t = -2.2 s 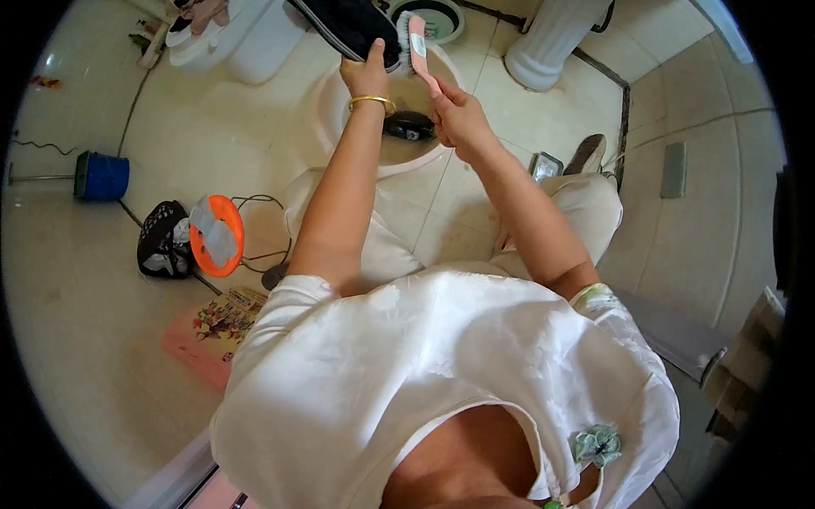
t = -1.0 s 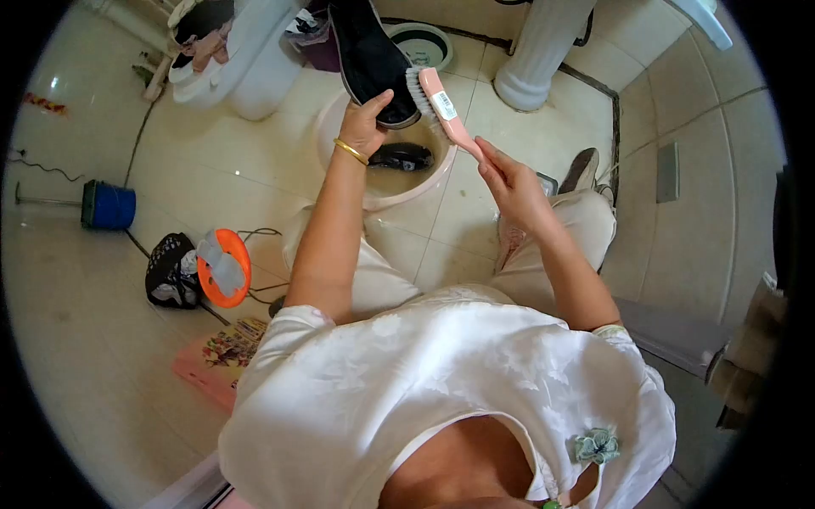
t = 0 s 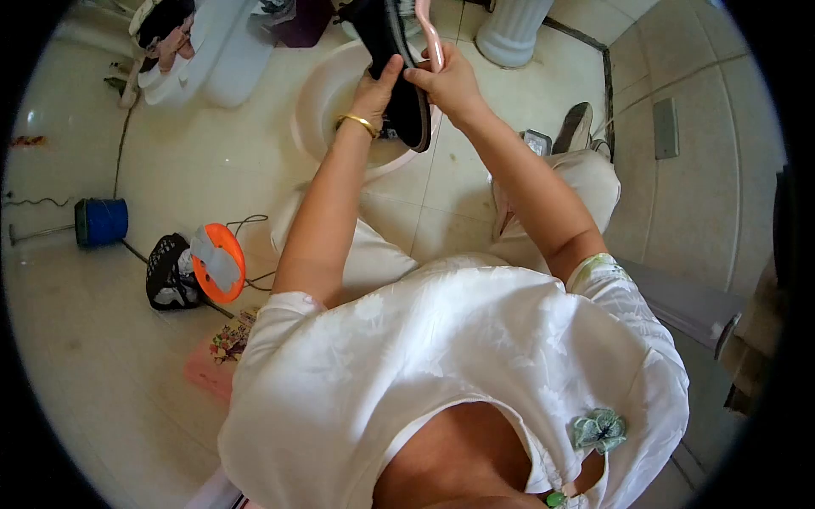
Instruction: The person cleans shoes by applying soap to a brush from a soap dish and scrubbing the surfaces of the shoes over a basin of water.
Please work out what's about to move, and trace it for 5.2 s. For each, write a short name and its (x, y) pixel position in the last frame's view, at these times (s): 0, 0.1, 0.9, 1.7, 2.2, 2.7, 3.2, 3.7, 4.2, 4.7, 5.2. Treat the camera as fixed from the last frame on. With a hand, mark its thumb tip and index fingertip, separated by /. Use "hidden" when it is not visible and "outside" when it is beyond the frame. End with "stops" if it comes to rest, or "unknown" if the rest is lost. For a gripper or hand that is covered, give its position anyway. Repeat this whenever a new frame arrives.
black cloth shoe: (397, 64) (394, 69) (358, 67) (357, 64) (338, 62) (327, 69) (334, 74) (332, 69) (349, 69) (346, 69) (341, 69)
pink scrub brush: (427, 23) (421, 27) (543, 150) (539, 156) (583, 91) (415, 85) (375, 81) (391, 112) (378, 74) (389, 79) (400, 118)
left hand: (399, 56)/(389, 57) (392, 55)/(388, 65) (363, 52)/(368, 58) (362, 54)/(369, 61) (328, 39)/(350, 51) (299, 51)/(304, 80) (311, 55)/(316, 76) (307, 56)/(320, 75) (321, 54)/(329, 73) (316, 58)/(323, 86) (314, 62)/(329, 90)
right hand: (405, 69)/(423, 55) (408, 64)/(419, 58) (548, 174)/(550, 174) (533, 180)/(537, 179) (606, 130)/(592, 119) (497, 131)/(481, 98) (456, 119)/(433, 93) (474, 145)/(449, 120) (446, 107)/(423, 81) (453, 121)/(437, 93) (476, 161)/(448, 127)

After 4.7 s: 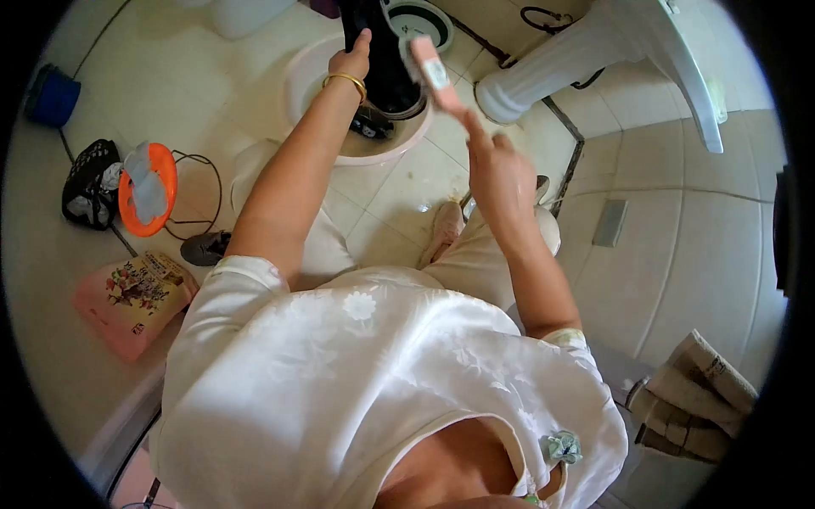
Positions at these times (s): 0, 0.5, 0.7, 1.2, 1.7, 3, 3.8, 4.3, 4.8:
black cloth shoe: (382, 53) (373, 51) (377, 54) (392, 65) (417, 81) (419, 84) (408, 78) (397, 74) (405, 83)
pink scrub brush: (439, 84) (429, 121) (440, 75) (448, 103) (466, 62) (495, 53) (465, 90) (448, 124) (447, 92)
left hand: (367, 29)/(349, 57) (356, 32)/(347, 64) (360, 39)/(354, 69) (384, 37)/(377, 57) (414, 53)/(414, 65) (418, 54)/(426, 75) (404, 51)/(385, 67) (392, 49)/(374, 66) (403, 58)/(388, 71)
right hand: (474, 146)/(473, 116) (477, 187)/(467, 149) (477, 147)/(471, 109) (486, 160)/(482, 126) (498, 125)/(497, 96) (530, 113)/(521, 83) (507, 154)/(492, 119) (490, 176)/(480, 153) (482, 143)/(478, 118)

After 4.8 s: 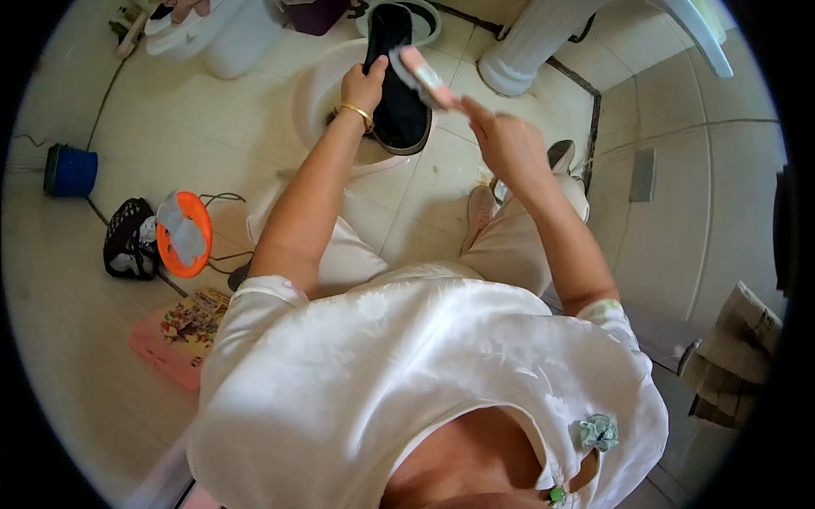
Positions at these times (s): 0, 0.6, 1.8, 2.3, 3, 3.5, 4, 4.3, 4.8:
black cloth shoe: (395, 83) (393, 78) (419, 98) (391, 93) (388, 75) (382, 90) (373, 94) stops
pink scrub brush: (430, 83) (433, 70) (416, 21) (403, 58) (450, 82) (543, 189) (520, 197) (516, 197) (528, 198)
left hand: (384, 60)/(376, 76) (379, 54)/(377, 70) (405, 62)/(405, 60) (387, 62)/(379, 50) (372, 56)/(366, 52) (369, 64)/(362, 53) (360, 65)/(355, 61) (358, 68)/(350, 57) (360, 65)/(351, 55)
right hand: (479, 125)/(469, 101) (475, 121)/(467, 95) (416, 68)/(426, 62) (441, 117)/(436, 88) (478, 121)/(476, 103) (553, 209)/(551, 207) (517, 201)/(525, 216) (525, 212)/(526, 215) (537, 210)/(539, 214)

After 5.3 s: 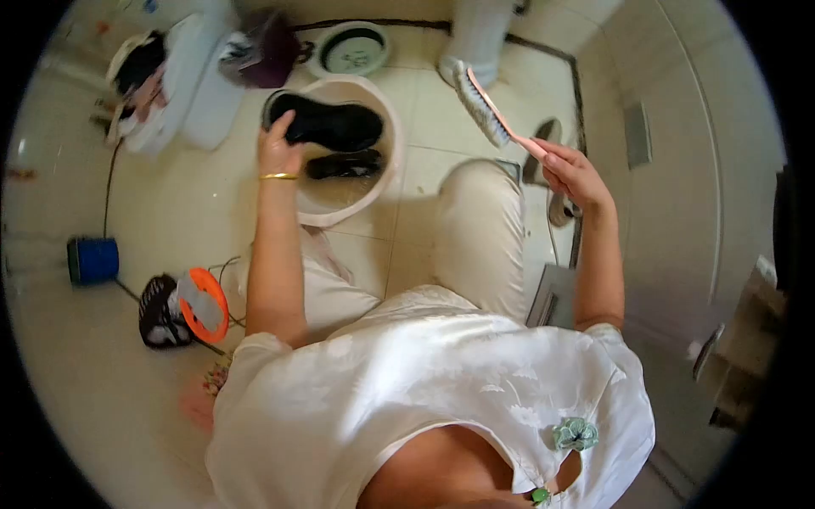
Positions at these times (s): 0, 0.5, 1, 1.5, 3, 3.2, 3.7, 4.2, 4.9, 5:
black cloth shoe: (325, 123) (305, 132) (304, 129) (302, 124) (305, 142) (308, 145) (308, 144) (301, 150) (300, 142) (297, 141)
pink scrub brush: (494, 117) (301, 121) (342, 129) (375, 133) (302, 126) (300, 122) (310, 120) (303, 140) (306, 118) (302, 137)
left hand: (291, 114)/(286, 101) (274, 123)/(265, 108) (274, 123)/(265, 109) (278, 126)/(270, 113) (284, 121)/(279, 105) (285, 119)/(278, 105) (288, 119)/(282, 107) (284, 122)/(274, 107) stops
right hand: (546, 155)/(530, 145) (371, 155)/(352, 130) (394, 170)/(386, 146) (411, 168)/(411, 148) (368, 169)/(351, 141) (359, 167)/(348, 139) (363, 166)/(354, 138) (355, 181)/(348, 156) (351, 159)/(348, 135) (350, 182)/(347, 157)

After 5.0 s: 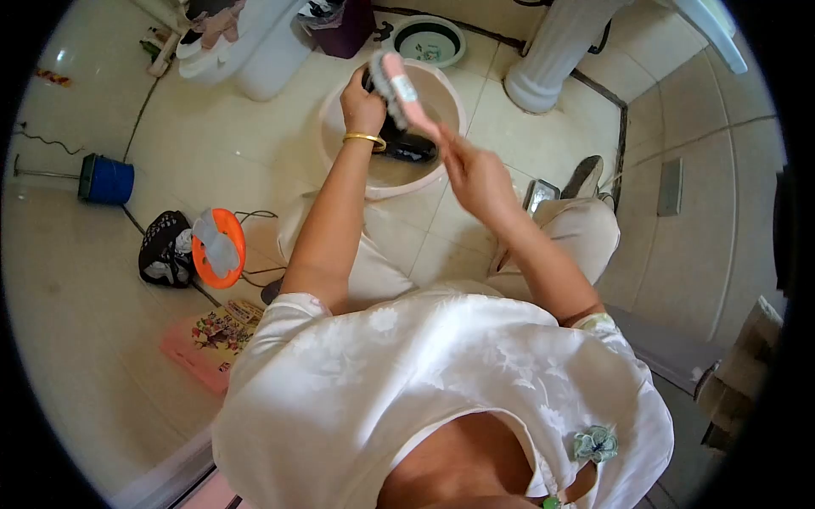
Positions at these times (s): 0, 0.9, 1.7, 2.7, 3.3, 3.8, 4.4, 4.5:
black cloth shoe: (387, 104) (390, 91) (371, 108) (386, 167) (387, 181) (376, 160) (361, 142) (363, 144)
pink scrub brush: (409, 98) (422, 81) (424, 109) (424, 112) (429, 130) (408, 124) (350, 141) (366, 140)
left hand: (382, 82)/(372, 64) (379, 73)/(370, 60) (345, 86)/(336, 73) (368, 164)/(359, 174) (375, 179)/(367, 185) (365, 164)/(356, 163) (354, 155)/(344, 148) (361, 160)/(352, 149)
right hand: (444, 153)/(444, 130) (447, 113)/(448, 105) (452, 138)/(452, 128) (454, 122)/(461, 121) (464, 137)/(470, 133) (441, 128)/(448, 132) (374, 142)/(377, 140) (379, 144)/(383, 141)

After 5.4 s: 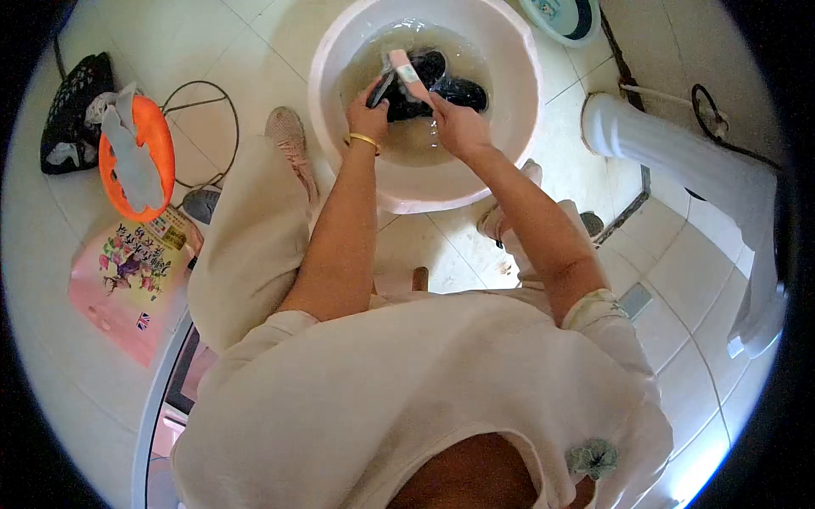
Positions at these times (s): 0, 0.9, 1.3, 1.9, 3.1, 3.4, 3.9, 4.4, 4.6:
black cloth shoe: (407, 78) (414, 70) (419, 71) (405, 78) (400, 64) (399, 70) (403, 95) (407, 88) (434, 100)
pink scrub brush: (410, 78) (406, 75) (403, 63) (445, 56) (463, 60) (458, 67) (409, 57) (444, 47) (471, 32)
left hand: (385, 100)/(378, 76) (393, 83)/(384, 70) (398, 87)/(393, 72) (389, 84)/(375, 71) (400, 45)/(390, 38) (401, 47)/(390, 38) (394, 51)/(387, 49) (408, 60)/(398, 53) (438, 82)/(432, 53)
right hand: (436, 112)/(432, 97) (442, 119)/(439, 100) (436, 107)/(435, 88) (460, 87)/(461, 75) (476, 90)/(477, 84) (478, 106)/(479, 91) (451, 110)/(448, 81) (460, 82)/(461, 68) (466, 83)/(480, 80)

